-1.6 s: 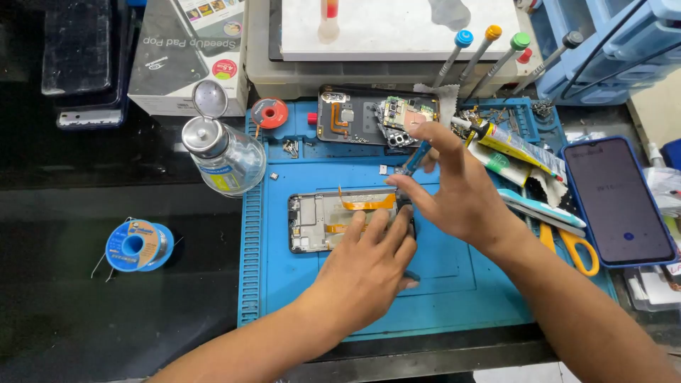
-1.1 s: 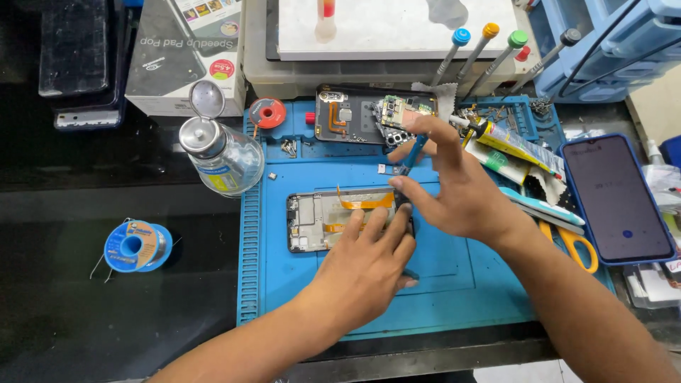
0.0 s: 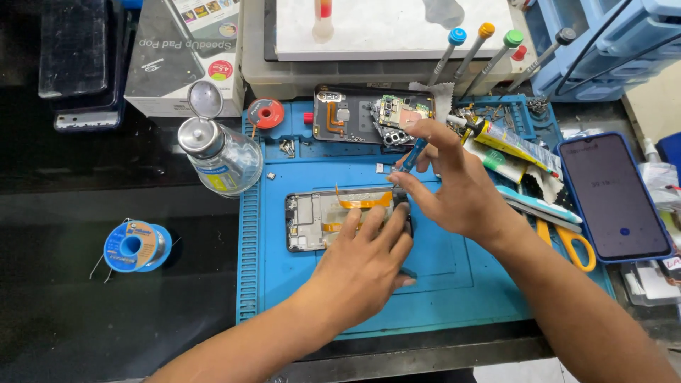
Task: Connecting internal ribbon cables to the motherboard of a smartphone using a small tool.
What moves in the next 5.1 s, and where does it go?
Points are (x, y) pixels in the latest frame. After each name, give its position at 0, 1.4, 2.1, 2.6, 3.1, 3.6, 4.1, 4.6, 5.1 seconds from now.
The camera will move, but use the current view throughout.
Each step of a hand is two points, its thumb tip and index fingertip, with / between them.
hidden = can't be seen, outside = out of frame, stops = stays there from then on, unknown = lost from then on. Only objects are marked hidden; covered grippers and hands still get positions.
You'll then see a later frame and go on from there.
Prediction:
blue precision screwdriver: (411, 160) (452, 93) (399, 81) (420, 127) (435, 130) (429, 132) (428, 133) (461, 127) (443, 166)
left hand: (412, 281)/(401, 232) (388, 252)/(404, 232) (385, 222)/(399, 212) (364, 174)/(362, 163) (359, 164)/(352, 166) (366, 168)/(357, 169) (365, 167)/(356, 170) (377, 224)/(397, 214) (375, 238)/(402, 231)
right hand: (396, 179)/(412, 135) (411, 113)/(496, 37) (367, 107)/(413, 36) (400, 140)/(452, 75) (411, 143)/(476, 78) (400, 153)/(469, 85) (397, 154)/(469, 87) (426, 151)/(504, 74) (420, 183)/(463, 122)

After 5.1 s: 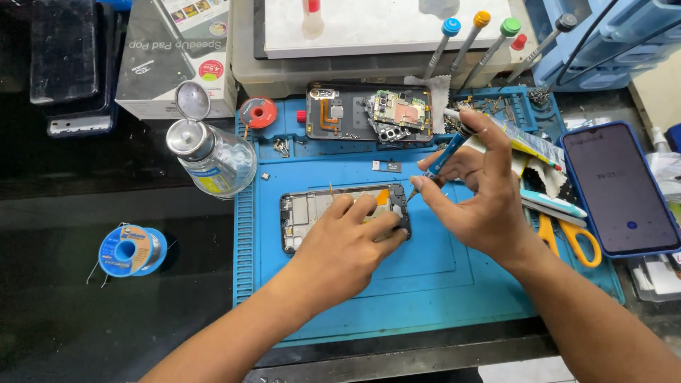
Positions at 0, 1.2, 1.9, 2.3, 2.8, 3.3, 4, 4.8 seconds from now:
blue precision screwdriver: (439, 163) (420, 204) (417, 220) (422, 218) (422, 213) (410, 220) (416, 216) (416, 216)
left hand: (373, 237)/(401, 230) (369, 235)/(398, 230) (366, 239)/(386, 238) stops
right hand: (416, 181)/(458, 116) (403, 224)/(430, 175) (406, 231)/(412, 197) (405, 230)/(426, 189) (407, 231)/(424, 186) (393, 236)/(395, 197) (405, 230)/(416, 188) (405, 231)/(418, 186)

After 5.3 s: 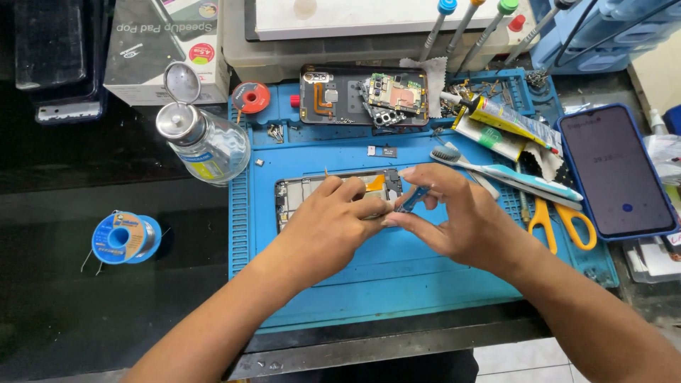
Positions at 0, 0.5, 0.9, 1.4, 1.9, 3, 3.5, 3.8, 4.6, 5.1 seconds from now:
blue precision screwdriver: (413, 199) (413, 198) (415, 194) (410, 198) (411, 198) (497, 117) (398, 58) (372, 62) (386, 84) (393, 112)
left hand: (364, 219)/(388, 218) (366, 221)/(395, 219) (368, 219)/(401, 213) (365, 220)/(391, 216) (364, 221)/(390, 215) (370, 230)/(396, 215) (374, 236)/(395, 214) (376, 210)/(383, 202) (339, 160)/(324, 132) (344, 159)/(338, 155)
right hand: (395, 225)/(417, 176) (398, 224)/(418, 173) (406, 218)/(414, 167) (404, 225)/(413, 172) (402, 225)/(410, 173) (470, 127)/(547, 57) (371, 82)/(414, 3) (352, 82)/(381, 7) (370, 89)/(412, 25) (376, 113)/(417, 58)

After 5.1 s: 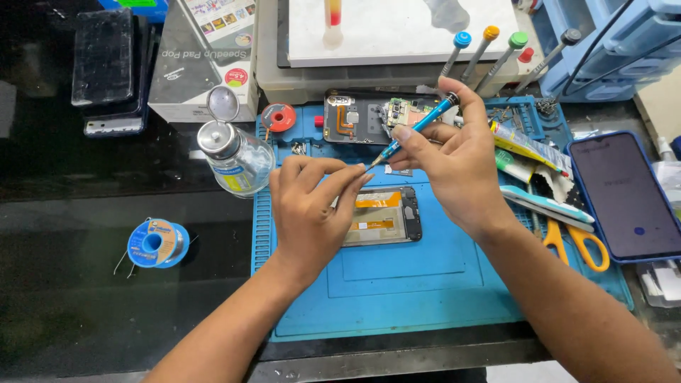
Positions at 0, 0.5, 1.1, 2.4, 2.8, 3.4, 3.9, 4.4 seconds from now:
blue precision screwdriver: (413, 131) (421, 132) (418, 134) (455, 182) (452, 184) (439, 193) (445, 187) (444, 180)
left hand: (366, 173)/(361, 169) (368, 173)/(357, 175) (369, 173)/(356, 176) (389, 235)/(410, 230) (388, 235)/(410, 230) (394, 235)/(410, 230) (388, 233)/(411, 229) (395, 237)/(411, 231)
right hand: (397, 132)/(435, 84) (396, 145)/(455, 80) (391, 151)/(449, 87) (435, 190)/(475, 142) (435, 191)/(470, 145) (415, 214)/(444, 167) (418, 203)/(454, 155) (422, 204)/(448, 150)

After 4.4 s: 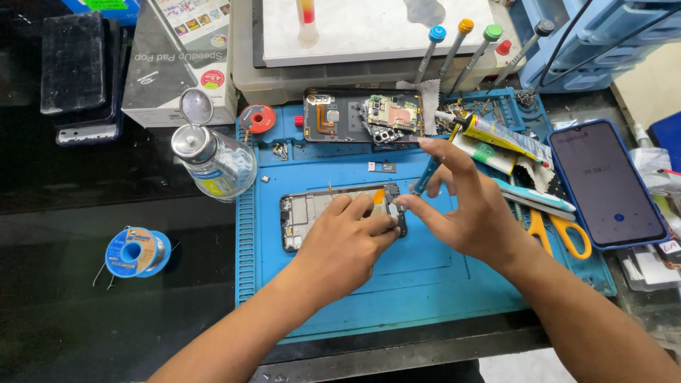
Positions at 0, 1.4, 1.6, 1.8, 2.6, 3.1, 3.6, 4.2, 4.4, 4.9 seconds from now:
blue precision screwdriver: (425, 178) (421, 184) (422, 186) (420, 186) (420, 186) (421, 185) (422, 184) (420, 186) (414, 190) (413, 98)
right hand: (404, 202)/(427, 147) (412, 195)/(419, 158) (403, 205)/(420, 162) (415, 193)/(419, 157) (409, 198)/(417, 158) (403, 201)/(416, 156) (406, 201)/(420, 155) (405, 202)/(410, 156) (400, 207)/(406, 157) (387, 119)/(428, 51)

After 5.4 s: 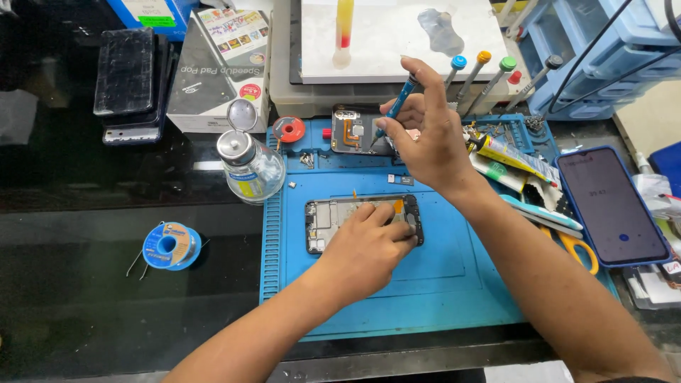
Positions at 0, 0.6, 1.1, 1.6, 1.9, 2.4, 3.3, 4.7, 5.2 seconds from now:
blue precision screwdriver: (395, 110) (434, 119) (450, 168) (449, 169) (448, 168) (449, 169) (439, 182) stops
right hand: (379, 122)/(404, 65) (408, 127)/(445, 72) (432, 168)/(466, 123) (431, 169)/(463, 125) (431, 168)/(462, 125) (431, 170)/(463, 124) (426, 193)/(434, 149) (427, 185)/(441, 143) (422, 192)/(437, 149)

